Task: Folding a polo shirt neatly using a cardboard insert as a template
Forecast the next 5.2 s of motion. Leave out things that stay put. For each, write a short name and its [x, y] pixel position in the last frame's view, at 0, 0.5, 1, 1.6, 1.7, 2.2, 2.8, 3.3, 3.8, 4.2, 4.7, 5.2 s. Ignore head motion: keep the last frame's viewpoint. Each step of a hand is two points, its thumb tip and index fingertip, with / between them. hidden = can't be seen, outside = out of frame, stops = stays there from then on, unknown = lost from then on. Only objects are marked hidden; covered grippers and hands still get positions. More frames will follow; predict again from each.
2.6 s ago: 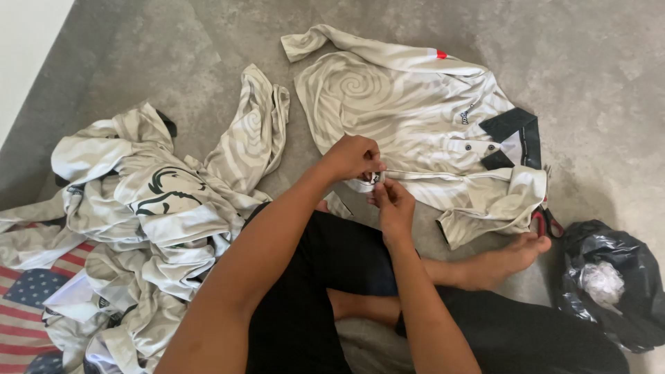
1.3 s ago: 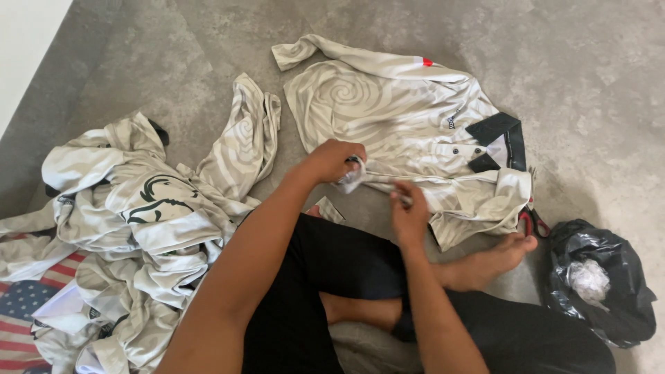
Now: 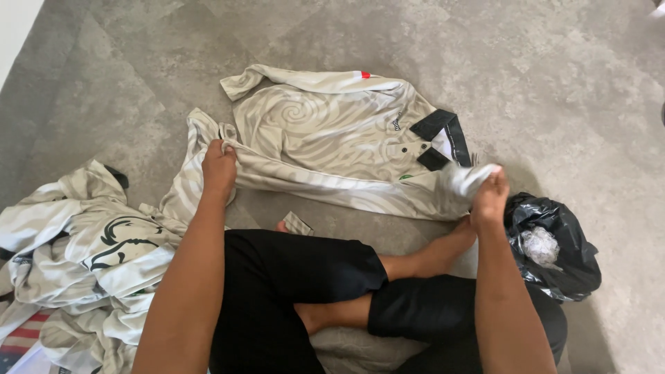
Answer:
cream patterned long-sleeve polo shirt: [343, 143] [344, 144] [342, 144] [343, 143] [341, 144] [345, 179] [357, 147] [359, 148] [363, 146] [363, 144] [367, 140] [377, 133]
left hand: [229, 148]/[231, 146] [263, 181]/[260, 185] [275, 191]/[259, 164] [267, 170]/[263, 160] [268, 167]/[266, 161] [270, 187]/[260, 177] [283, 137]/[250, 109] [263, 163]/[265, 157] [253, 165]/[236, 150] [300, 209]/[294, 184] [298, 178]/[296, 176] [297, 154]/[288, 147]
right hand: [491, 167]/[491, 167] [434, 197]/[436, 183] [419, 213]/[443, 175] [447, 181]/[460, 171] [452, 181]/[464, 168] [452, 203]/[452, 170] [442, 123]/[472, 91] [413, 197]/[420, 183] [419, 192]/[434, 203] [419, 173]/[437, 165] [436, 173]/[437, 176] [459, 160]/[456, 167]

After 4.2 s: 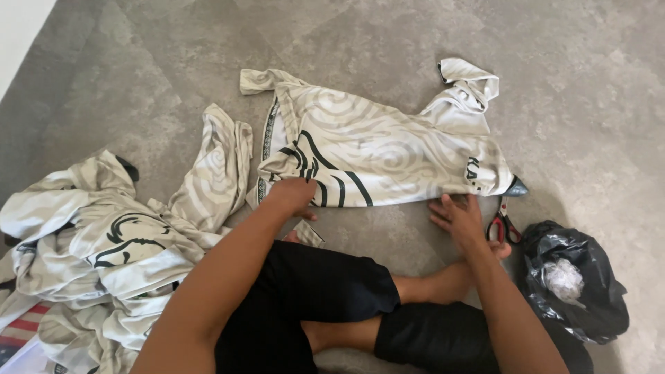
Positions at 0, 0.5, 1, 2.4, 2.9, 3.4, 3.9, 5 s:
cream patterned long-sleeve polo shirt: [387, 156] [390, 153] [403, 147] [401, 158] [405, 160] [405, 167] [400, 163] [394, 169]
left hand: [314, 218]/[309, 191] [315, 186]/[313, 184] [317, 163]/[309, 156] [314, 155]/[311, 155] [333, 183]/[319, 148] [335, 168]/[325, 166] [318, 185]/[321, 178] [310, 165]/[305, 164]
right hand: [444, 193]/[463, 185] [461, 193]/[462, 196] [487, 182]/[483, 189] [430, 206]/[434, 192] [466, 179]/[465, 179] [385, 207]/[394, 192] [380, 192]/[377, 185] [411, 198]/[408, 181]

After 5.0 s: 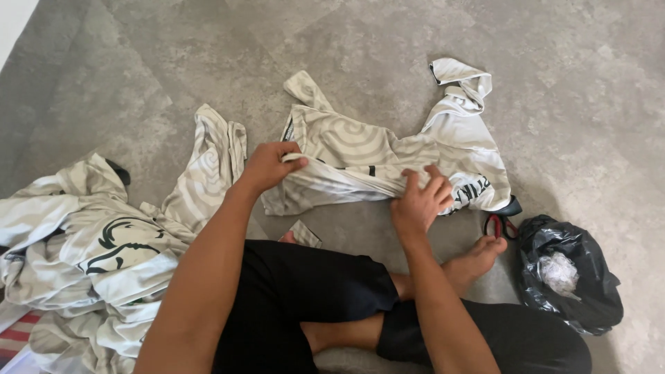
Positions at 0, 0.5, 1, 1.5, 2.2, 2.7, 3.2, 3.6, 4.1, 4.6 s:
cream patterned long-sleeve polo shirt: [390, 166] [379, 165] [383, 166] [396, 181] [388, 188] [369, 152] [370, 143] [375, 136] [380, 136] [380, 169]
left hand: [306, 164]/[300, 163] [265, 128]/[258, 131] [292, 173]/[285, 179] [283, 185]/[277, 185] [334, 175]/[345, 161] [310, 145]/[291, 122] [321, 172]/[304, 167] [313, 152]/[307, 127] [314, 186]/[322, 164] [291, 233]/[292, 227]
right hand: [408, 195]/[405, 178] [477, 202]/[480, 191] [411, 203]/[435, 183] [490, 200]/[488, 186] [442, 175]/[447, 163] [422, 140]/[431, 113] [394, 181]/[404, 149] [413, 174]/[417, 142] [404, 252]/[407, 209] [448, 258]/[437, 245]

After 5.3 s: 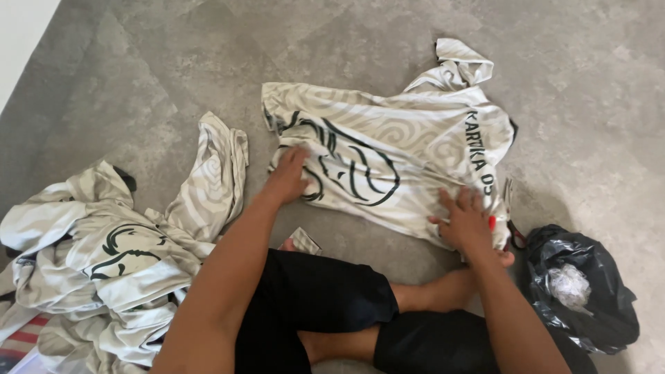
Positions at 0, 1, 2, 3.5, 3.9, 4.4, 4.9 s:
cream patterned long-sleeve polo shirt: [395, 158] [392, 157] [390, 169] stops
left hand: [307, 183]/[307, 158] [285, 165]/[280, 160] [272, 223]/[271, 203] [253, 239]/[255, 225] [260, 224]/[240, 184] [285, 239]/[292, 222] [289, 229]/[291, 213]
right hand: [432, 220]/[441, 191] [414, 236]/[406, 215] [434, 245]/[442, 235] [424, 241]/[432, 221] [437, 267]/[441, 235] [472, 226]/[485, 228] [498, 222]/[529, 203]

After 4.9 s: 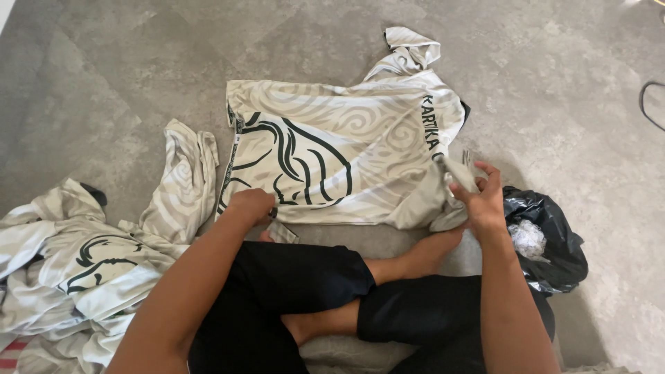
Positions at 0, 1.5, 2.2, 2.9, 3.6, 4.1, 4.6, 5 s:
left hand: [264, 221]/[265, 206] [373, 202]/[373, 185] [373, 196]/[373, 193] [380, 206]/[376, 193] [357, 190]/[357, 189] [300, 214]/[300, 192] [245, 200]/[245, 193] [237, 234]/[245, 227]
right hand: [452, 185]/[478, 165] [396, 194]/[387, 197] [395, 207]/[389, 211] [397, 198]/[393, 193] [376, 226]/[401, 180] [397, 208]/[398, 225] [426, 196]/[440, 179] [465, 188]/[463, 187]

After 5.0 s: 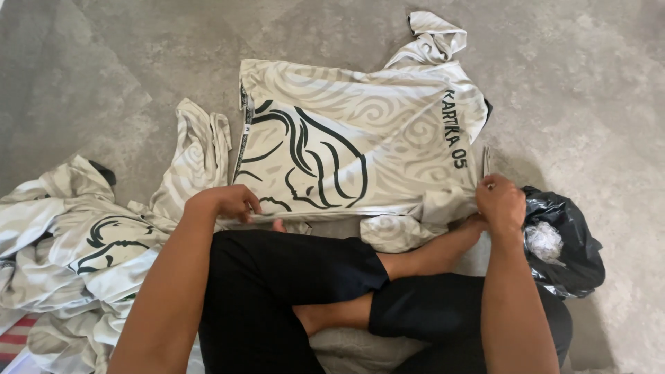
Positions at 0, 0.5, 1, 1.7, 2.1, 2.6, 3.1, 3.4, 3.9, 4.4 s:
cream patterned long-sleeve polo shirt: [359, 143] [359, 139] [364, 103] [357, 132] [360, 114] [356, 113] [353, 132] stops
left hand: [249, 221]/[257, 214] [287, 190]/[273, 146] [296, 139]/[282, 104] [268, 188]/[268, 171] [271, 156]/[259, 120] [265, 172]/[264, 165] [258, 202]/[255, 199] [254, 225]/[254, 212] [236, 212]/[237, 202] [243, 196]/[239, 198]
right hand: [486, 187]/[483, 185] [402, 199]/[416, 164] [410, 144]/[427, 118] [435, 184]/[447, 180] [421, 178]/[430, 136] [464, 171]/[469, 148] [466, 198]/[456, 197] [467, 199]/[460, 200] [475, 203]/[470, 192] [479, 186]/[475, 187]

